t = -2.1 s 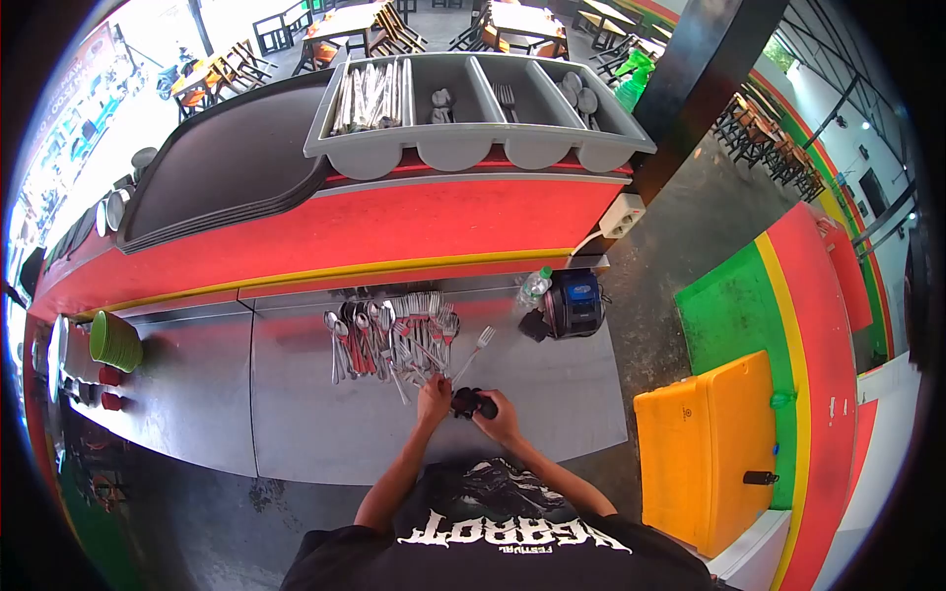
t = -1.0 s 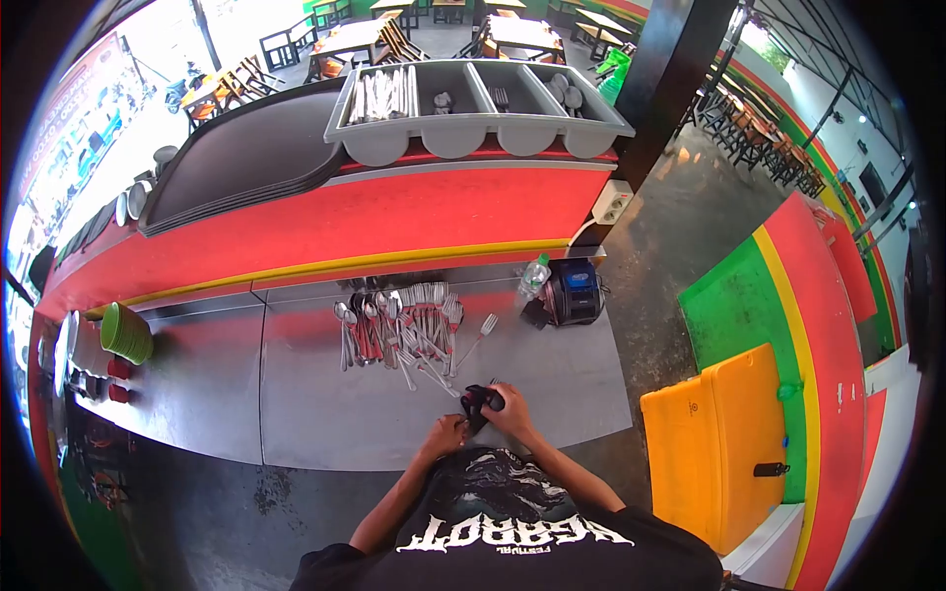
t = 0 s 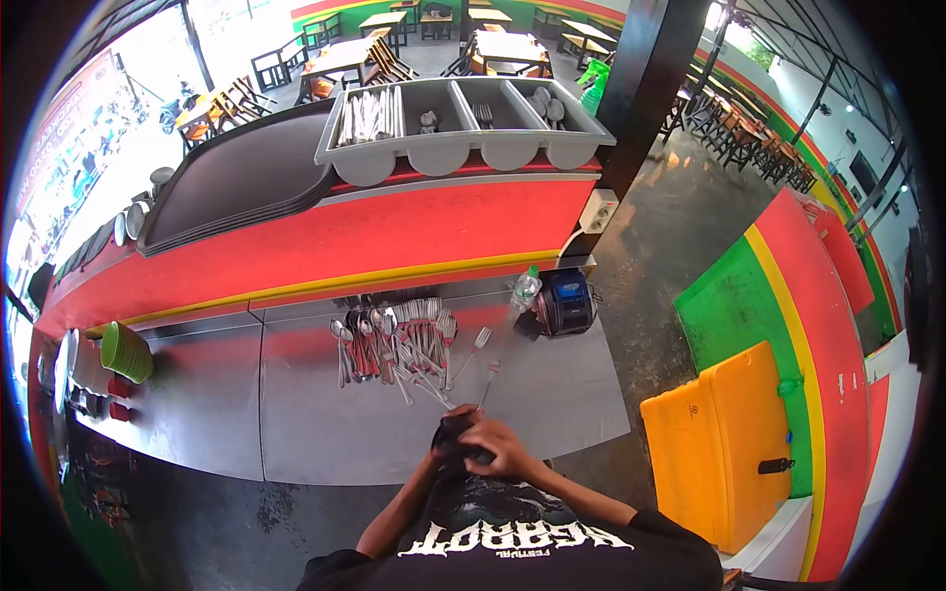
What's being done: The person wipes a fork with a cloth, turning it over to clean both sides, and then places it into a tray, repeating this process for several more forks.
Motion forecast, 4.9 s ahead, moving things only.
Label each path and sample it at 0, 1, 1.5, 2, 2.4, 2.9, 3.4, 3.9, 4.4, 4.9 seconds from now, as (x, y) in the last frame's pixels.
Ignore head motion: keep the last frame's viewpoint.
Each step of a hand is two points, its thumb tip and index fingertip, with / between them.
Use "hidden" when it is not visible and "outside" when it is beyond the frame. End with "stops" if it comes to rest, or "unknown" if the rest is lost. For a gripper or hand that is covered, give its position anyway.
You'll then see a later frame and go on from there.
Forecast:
dark cloth: (458, 440) (609, 340) (569, 402) (571, 399) (567, 397) (451, 423) (514, 335) (519, 314) (441, 449) (554, 338)
metal fork: (485, 393) (518, 421) (448, 389) (487, 383) (471, 405) (461, 406) (476, 429) (422, 428) (443, 408) (528, 400)
left hand: (480, 427)/(477, 416) (487, 446)/(494, 447) (448, 412)/(452, 425) (476, 407)/(485, 422) (467, 417)/(473, 432) (451, 429)/(458, 428) (448, 458)/(466, 460) (425, 445)/(441, 445) (460, 446)/(459, 428) (518, 426)/(529, 426)
right hand: (470, 453)/(468, 436) (604, 339)/(615, 337) (568, 410)/(582, 401) (566, 408)/(583, 401) (563, 402)/(572, 398) (455, 433)/(456, 413) (526, 344)/(533, 330) (526, 306)/(536, 294) (459, 463)/(444, 445) (559, 344)/(567, 330)

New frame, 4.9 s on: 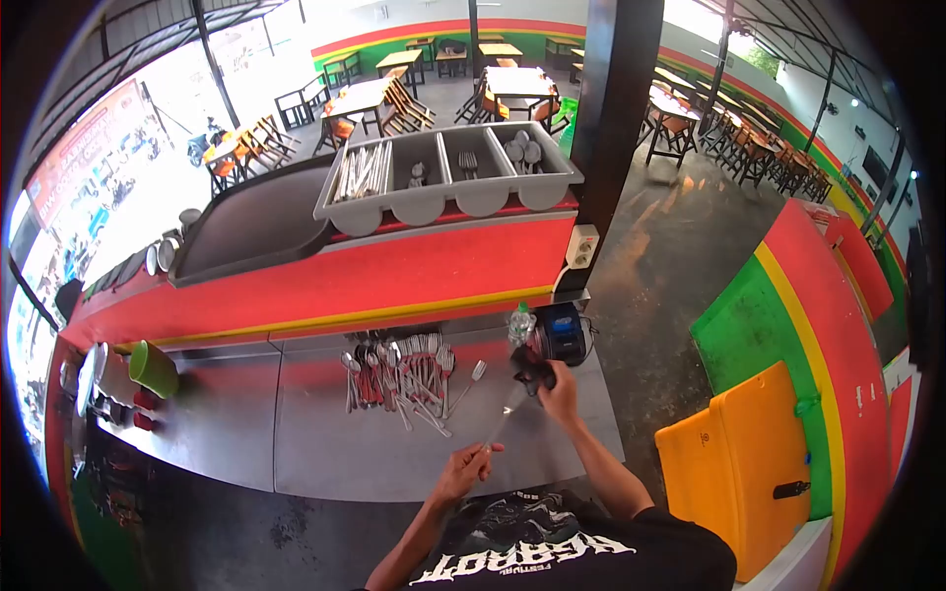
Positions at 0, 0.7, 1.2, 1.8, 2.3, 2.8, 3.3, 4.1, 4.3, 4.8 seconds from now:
dark cloth: (531, 369) (529, 434) (529, 434) (529, 434) (513, 432) (505, 419) (506, 420) (500, 423) (493, 423) (462, 453)
metal fork: (500, 426) (510, 298) (485, 171) (488, 162) hidden hidden hidden hidden hidden hidden
metal fork: (467, 389) (467, 389) (467, 389) (467, 389) (467, 389) (467, 389) (473, 391) (478, 419) (476, 419) (492, 425)
left hand: (488, 449)/(501, 450) (511, 346)/(520, 340) (488, 159)/(500, 177) (494, 179)/(498, 190) (501, 443)/(494, 436) (457, 401)/(451, 396) (461, 404)/(454, 405) (467, 442)/(472, 445) (465, 437)/(469, 442) (483, 454)/(486, 445)
right hand: (538, 375)/(547, 362) (532, 348)/(520, 334) (492, 156)/(483, 164) (499, 176)/(496, 168) (513, 444)/(509, 424) (507, 432)/(511, 412) (508, 446)/(511, 419) (503, 433)/(515, 422) (496, 431)/(509, 421) (476, 474)/(466, 447)

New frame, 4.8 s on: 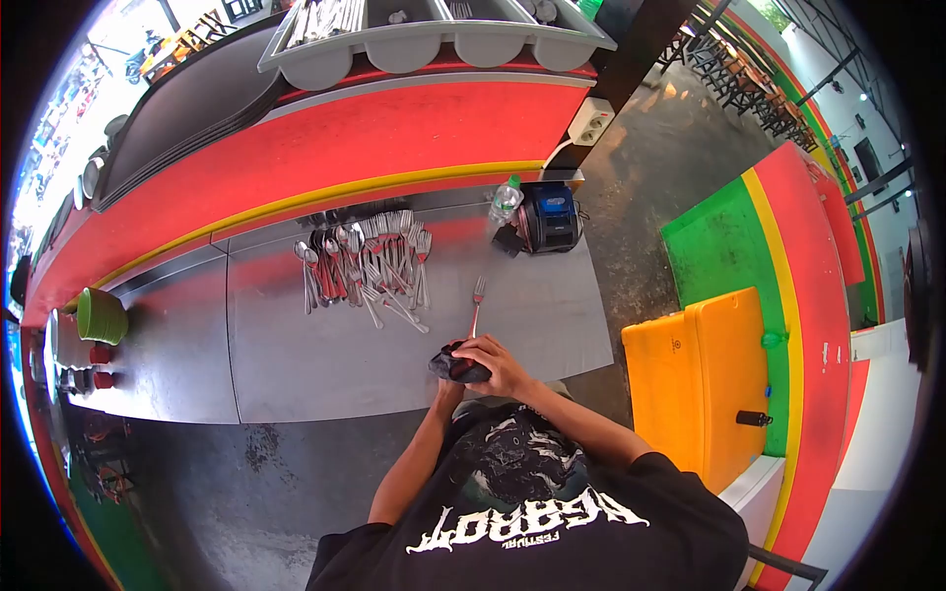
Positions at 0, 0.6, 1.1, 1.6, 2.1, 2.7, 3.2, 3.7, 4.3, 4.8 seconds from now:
dark cloth: (460, 365) (603, 323) (651, 308) (570, 376) (598, 320) (597, 338) (591, 350) (607, 315) (577, 338) (604, 324)
metal fork: (475, 318) (591, 358) (601, 352) (567, 341) (597, 364) (622, 338) (616, 346) (594, 333) (617, 365) (637, 346)
left hand: (470, 355)/(471, 343) (594, 366)/(593, 372) (600, 376)/(600, 379) (568, 366)/(563, 366) (594, 381)/(592, 388) (606, 377)/(604, 384) (615, 379)/(614, 389) (596, 363)/(602, 374) (616, 383)/(613, 399) (630, 385)/(627, 399)
right hand: (469, 384)/(457, 353) (605, 338)/(605, 318) (658, 306)/(659, 299) (595, 382)/(593, 359) (611, 337)/(616, 311) (639, 332)/(619, 330) (631, 353)/(618, 352) (642, 309)/(634, 309) (622, 347)/(622, 334) (643, 315)/(633, 317)

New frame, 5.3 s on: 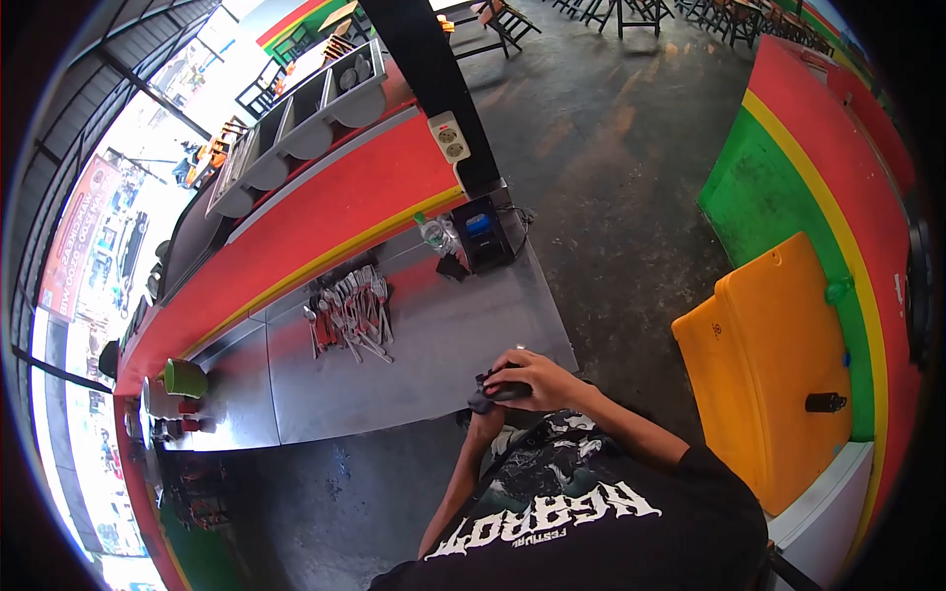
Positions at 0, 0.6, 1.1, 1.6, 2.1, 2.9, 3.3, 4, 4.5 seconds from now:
dark cloth: (498, 392) (549, 323) (485, 345) (485, 345) (485, 345) (485, 345) (485, 345) (488, 357) (472, 342)
metal fork: (506, 375) (539, 369) (494, 322) (428, 330) (315, 253) (274, 138) (268, 134) hidden hidden
left hand: (503, 385)/(512, 381) (515, 397)/(519, 418) (483, 378)/(498, 392) (435, 382)/(450, 393) (318, 303)/(337, 313) (261, 151)/(280, 163) (296, 188)/(314, 199) (390, 383)/(386, 381) (393, 335)/(387, 335)
right hand: (503, 401)/(492, 384) (550, 322)/(555, 314) (504, 339)/(500, 315) (436, 357)/(426, 361) (313, 283)/(316, 280) (265, 148)/(263, 155) (301, 181)/(306, 178) (454, 381)/(444, 351) (440, 367)/(432, 341)

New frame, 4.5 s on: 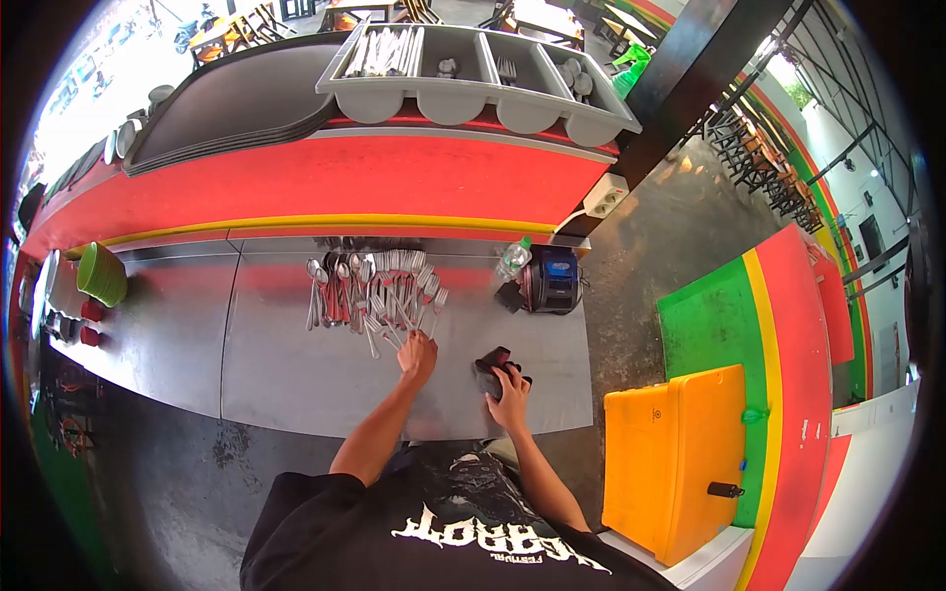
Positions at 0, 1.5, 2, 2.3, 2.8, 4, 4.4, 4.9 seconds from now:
dark cloth: (498, 372) (529, 336) (484, 377) (455, 390) (507, 341) (469, 377) (487, 379) (472, 386)
metal fork: (430, 316) (467, 389) (452, 350) (469, 346) (473, 387) (467, 375) (440, 364) (474, 369)
left hand: (430, 342)/(420, 338) (446, 419)/(453, 417) (441, 393)/(446, 388) (446, 399)/(452, 386) (454, 421)/(456, 420) (452, 414)/(461, 421) (437, 396)/(449, 402) (450, 405)/(454, 416)
right hand: (489, 395)/(496, 370) (520, 343)/(537, 338) (481, 394)/(490, 382) (449, 406)/(459, 391) (501, 351)/(515, 342) (466, 379)/(465, 376) (480, 385)/(482, 381) (467, 391)/(476, 381)

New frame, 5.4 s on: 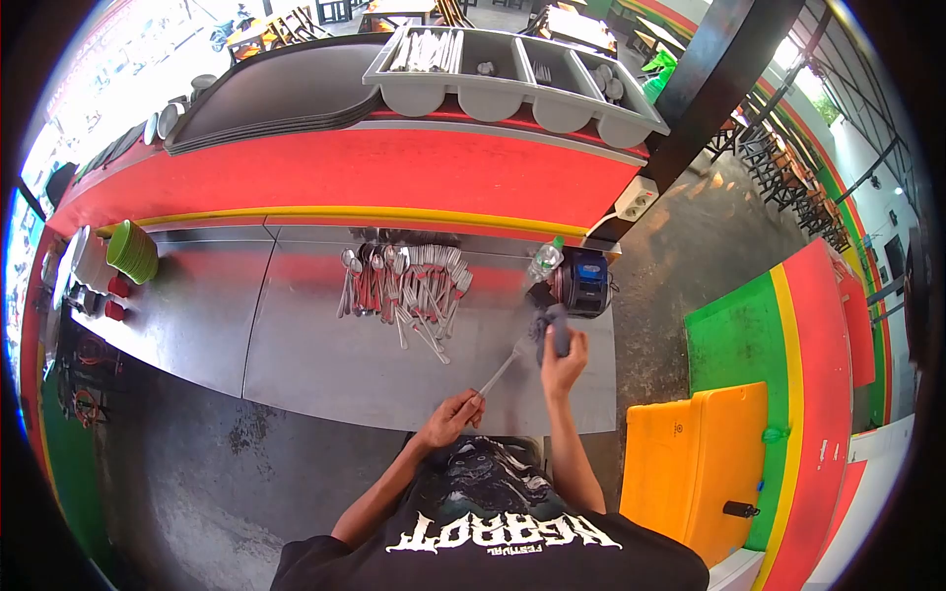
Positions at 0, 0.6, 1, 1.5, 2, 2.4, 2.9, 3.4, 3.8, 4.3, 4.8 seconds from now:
dark cloth: (553, 331) (500, 387) (484, 376) (517, 346) (516, 376) (520, 381) (520, 381) (520, 381) (520, 381) (520, 381) (506, 399)
metal fork: (501, 369) (495, 343) (505, 344) (485, 374) (489, 358) (496, 356) (499, 356) (558, 176) (562, 88) (566, 75) hidden
left hand: (476, 397)/(480, 413) (473, 384)/(482, 387) (465, 386)/(472, 393) (468, 396)/(468, 410) (458, 395)/(461, 411) (466, 396)/(472, 410) (484, 396)/(490, 409) (546, 226)/(547, 242) (550, 95)/(560, 114) (545, 114)/(551, 136) (470, 391)/(462, 388)
right hand: (550, 330)/(561, 330) (496, 390)/(507, 385) (480, 377)/(492, 372) (514, 345)/(527, 344) (514, 374)/(531, 364) (488, 388)/(475, 380) (493, 385)/(490, 387) (560, 212)/(551, 218) (569, 98)/(560, 101) (567, 127)/(560, 122) (507, 398)/(515, 376)

